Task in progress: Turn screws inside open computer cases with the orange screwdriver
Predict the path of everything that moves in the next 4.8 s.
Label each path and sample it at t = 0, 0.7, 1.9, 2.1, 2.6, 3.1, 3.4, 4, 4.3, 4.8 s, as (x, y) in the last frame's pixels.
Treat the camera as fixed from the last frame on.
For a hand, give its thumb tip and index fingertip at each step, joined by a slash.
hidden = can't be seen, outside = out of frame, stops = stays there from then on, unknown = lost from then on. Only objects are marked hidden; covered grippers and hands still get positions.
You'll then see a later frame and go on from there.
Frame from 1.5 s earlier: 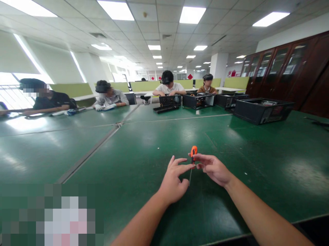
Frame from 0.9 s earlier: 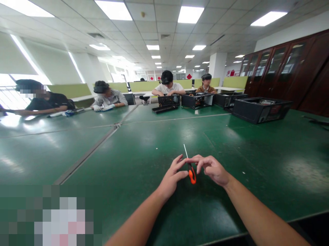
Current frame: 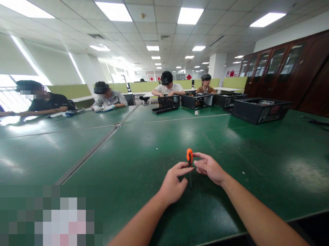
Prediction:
orange and black screwdriver: (190, 163) (191, 170) (186, 164) (186, 163) (188, 166) (190, 176) (197, 184) (195, 169) (192, 174) (190, 172)
left hand: (184, 180)/(197, 169) (187, 182)/(194, 165) (179, 179)/(192, 165) (183, 179)/(193, 166) (190, 173)/(193, 171) (197, 184)/(204, 185) (201, 190)/(208, 192) (188, 175)/(194, 176) (192, 172)/(192, 167) (189, 175)/(195, 174)
right hand: (194, 161)/(190, 157) (195, 172)/(191, 175) (197, 182)/(186, 179) (197, 182)/(194, 183) (197, 183)/(190, 181) (192, 161)/(191, 176) (190, 166)/(193, 181) (193, 173)/(190, 166) (198, 179)/(185, 169) (193, 161)/(186, 168)

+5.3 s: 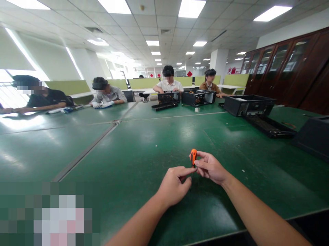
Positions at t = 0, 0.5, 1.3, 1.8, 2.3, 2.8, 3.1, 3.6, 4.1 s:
orange and black screwdriver: (194, 161) (189, 167) (184, 158) (197, 190) (214, 189) (188, 155) (176, 158) (190, 174) (188, 164)
left hand: (189, 179)/(198, 172) (182, 170)/(187, 156) (187, 180)/(197, 169) (190, 179)/(196, 173) (187, 177)/(191, 167) (187, 163)/(189, 177) (177, 155)/(180, 153) (189, 187)/(200, 178) (189, 182)/(195, 163)
right hand: (194, 162)/(190, 157) (200, 180)/(187, 167) (198, 170)/(187, 161) (191, 177)/(187, 175) (192, 176)/(196, 171) (199, 152)/(200, 155) (191, 167)/(192, 168) (199, 167)/(186, 162) (191, 168)/(188, 170)

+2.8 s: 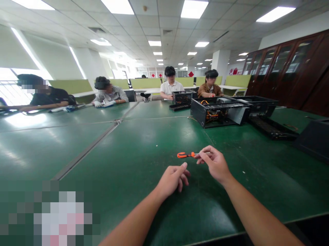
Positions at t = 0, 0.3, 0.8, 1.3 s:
orange and black screwdriver: (189, 155) (177, 158) (190, 174) (188, 164)
left hand: (187, 163)/(190, 177) (177, 155)/(181, 153) (189, 187)/(200, 179) (189, 182)/(195, 163)
right hand: (200, 152)/(201, 155) (192, 168)/(192, 168) (200, 168)/(187, 162) (191, 169)/(188, 170)

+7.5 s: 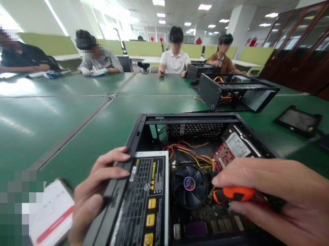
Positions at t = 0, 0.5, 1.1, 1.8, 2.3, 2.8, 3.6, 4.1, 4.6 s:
orange and black screwdriver: (212, 185) (189, 187) (188, 194) (183, 145) (181, 153) (186, 160) (191, 166) (212, 155) (231, 144)
open computer case with black fan: (191, 184) (189, 185) (190, 186) (190, 185) (191, 187) (251, 206) (154, 162) (19, 122) hidden
left hand: (101, 194)/(125, 178) (104, 198)/(127, 179) (104, 200)/(127, 179) (100, 199)/(126, 180) (104, 198)/(128, 179) (215, 209)/(203, 208) (192, 120)/(174, 138) (79, 114)/(67, 113) (141, 107)/(137, 96)

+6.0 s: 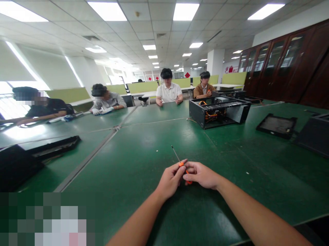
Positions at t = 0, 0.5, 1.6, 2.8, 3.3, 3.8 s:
orange and black screwdriver: (184, 169) (184, 169) (184, 169) hidden hidden (322, 209)
open computer case with turquoise fan: (314, 135) (314, 135) (314, 135) (294, 167) (236, 166) (179, 172)
left hand: (185, 167)/(187, 161) (186, 167)/(188, 162) (186, 169)/(189, 161) (293, 177)/(285, 152) (219, 162)/(220, 139) (187, 166)/(200, 138)

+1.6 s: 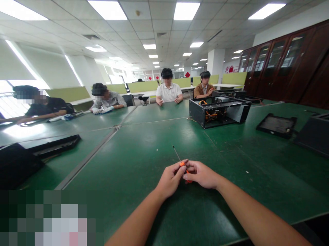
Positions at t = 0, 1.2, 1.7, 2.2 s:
orange and black screwdriver: (184, 168) hidden hidden (320, 207)
open computer case with turquoise fan: (314, 135) (293, 167) (236, 165) (178, 171)
left hand: (186, 167)/(188, 160) (292, 175)/(284, 151) (219, 161)/(220, 138) (187, 165)/(200, 137)

